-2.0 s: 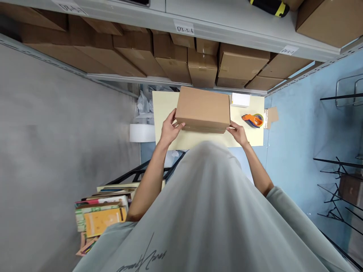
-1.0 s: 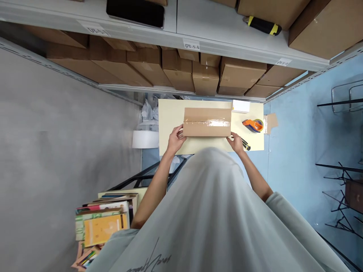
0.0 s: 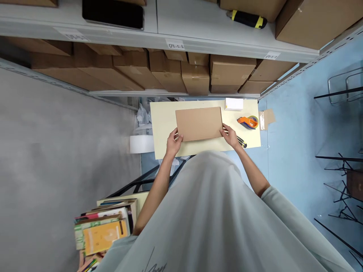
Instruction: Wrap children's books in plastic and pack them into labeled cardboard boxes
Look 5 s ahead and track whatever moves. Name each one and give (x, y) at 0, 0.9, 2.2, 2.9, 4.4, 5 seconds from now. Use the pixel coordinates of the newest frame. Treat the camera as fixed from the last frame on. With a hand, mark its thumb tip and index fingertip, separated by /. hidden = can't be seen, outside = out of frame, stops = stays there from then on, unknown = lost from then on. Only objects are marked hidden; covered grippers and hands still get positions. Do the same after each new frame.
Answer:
white adhesive label: hidden (232, 104) (240, 102) (246, 104) (199, 123) (191, 123)
left hand: (183, 135)/(178, 127) (227, 110)/(229, 101) (241, 97)/(239, 98) (236, 108)/(237, 101) (189, 133)/(191, 134) (176, 129)/(176, 133)
right hand: (221, 128)/(221, 124) (233, 110)/(234, 99) (245, 98)/(244, 98) (254, 102)/(254, 105) (211, 122)/(215, 128) (205, 131)/(208, 133)

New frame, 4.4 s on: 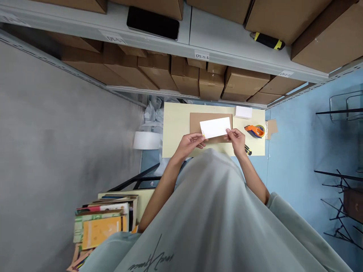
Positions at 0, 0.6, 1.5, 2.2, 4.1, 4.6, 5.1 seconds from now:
white adhesive label: (216, 128) (210, 127) (222, 128) (222, 140) (132, 146) (196, 126) (227, 134)
left hand: (207, 137)/(205, 138) (196, 132)/(193, 135) (209, 132)/(206, 132) (224, 141)/(221, 141) (118, 151)/(128, 154) (195, 135)/(197, 137) (210, 130)/(208, 129)
right hand: (226, 128)/(228, 134) (224, 136)/(224, 138) (230, 139)/(233, 142) (221, 143)/(222, 144) unknown

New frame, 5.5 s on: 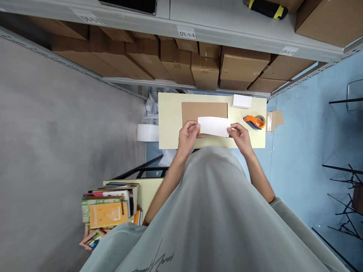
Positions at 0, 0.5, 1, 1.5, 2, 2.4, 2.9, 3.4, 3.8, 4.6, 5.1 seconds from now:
white adhesive label: (214, 126) (195, 139) (204, 120) stops
left hand: (201, 124)/(198, 126) (187, 130)/(185, 132) (193, 119)/(193, 121) (193, 118)/(194, 121) (194, 118)/(194, 121) (194, 120)/(192, 116) (199, 135)/(195, 122) (199, 124)/(192, 112) (202, 134)/(197, 121) (202, 132)/(199, 119) (192, 133)/(186, 125)
right hand: (226, 127)/(229, 130) (206, 147)/(203, 151) (216, 118)/(218, 124) (216, 118)/(216, 122) (216, 119)/(216, 121) (217, 119)/(218, 121) (214, 133)/(216, 122) (212, 124)/(216, 113) (211, 134)/(211, 123) (210, 132)/(210, 121) (218, 133)/(223, 124)

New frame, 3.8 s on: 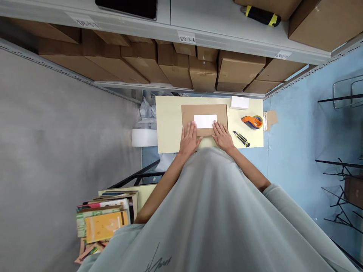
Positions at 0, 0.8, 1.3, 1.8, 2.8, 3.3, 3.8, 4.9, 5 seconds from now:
taped brown cardboard box: (205, 120) (205, 120) (205, 119) (203, 122) (203, 116) (200, 123) (201, 113) (197, 116) (197, 117)
white adhesive label: (205, 121) (205, 121) (205, 120) (205, 123) (205, 130) (200, 124) (201, 114) (197, 117) (197, 118)
left hand: (203, 136)/(197, 123) (203, 134)/(199, 122) (193, 135)/(186, 127) (185, 121)/(182, 121) (187, 131)/(183, 127) (182, 124)/(181, 124) (185, 124)/(189, 127) (192, 128)/(183, 126) (192, 128)/(181, 125)
right hand: (212, 135)/(211, 124) (211, 134)/(210, 123) (219, 135)/(223, 125) (221, 118)/(222, 122) (223, 130)/(223, 123) (233, 124)/(234, 121) (250, 127)/(251, 123) (217, 127)/(218, 120) (217, 129)/(218, 124)

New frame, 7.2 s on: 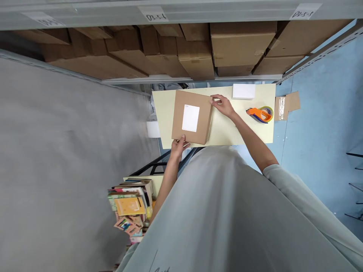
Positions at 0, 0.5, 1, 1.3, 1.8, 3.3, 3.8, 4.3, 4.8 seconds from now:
taped brown cardboard box: (192, 117) (193, 111) (193, 110) (194, 111) (194, 113) (200, 122) (204, 118) stops
white adhesive label: (191, 118) (193, 111) (192, 111) (192, 111) (194, 113) hidden hidden (199, 117) (202, 117)
left hand: (184, 134)/(183, 132) (174, 110)/(173, 114) (177, 105)/(169, 102) (179, 121)/(165, 116) (175, 122)/(166, 115) (182, 121)/(183, 119) (195, 140)/(190, 125) (185, 124)/(185, 120) (184, 125)/(187, 123)
right hand: (208, 101)/(209, 98) (215, 123)/(221, 122) (207, 133)/(214, 132) (213, 122)/(218, 123) (216, 115)/(222, 108) (213, 117)/(221, 126) (219, 139)/(219, 123) (215, 118)/(218, 126) unknown

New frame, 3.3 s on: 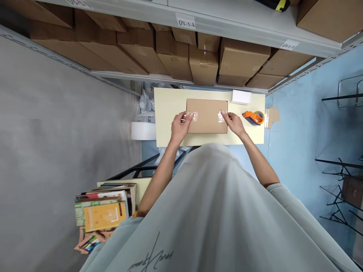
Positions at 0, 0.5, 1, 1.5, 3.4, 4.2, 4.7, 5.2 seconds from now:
taped brown cardboard box: (207, 116) (207, 115) (205, 113) (205, 114) (202, 112) (260, 105) (296, 124) (285, 119)
white adhesive label: hidden hidden (204, 113) (204, 115) hidden (269, 95) hidden hidden
left hand: (191, 113)/(189, 113) (197, 136)/(192, 122) (190, 119)/(189, 116) (187, 120)/(189, 120) (182, 113)/(177, 112) (239, 104)/(232, 100) (285, 111)/(288, 107) (283, 108)/(284, 105)
right hand: (221, 110)/(224, 121) (221, 135)/(220, 121) (220, 114)/(221, 122) unknown

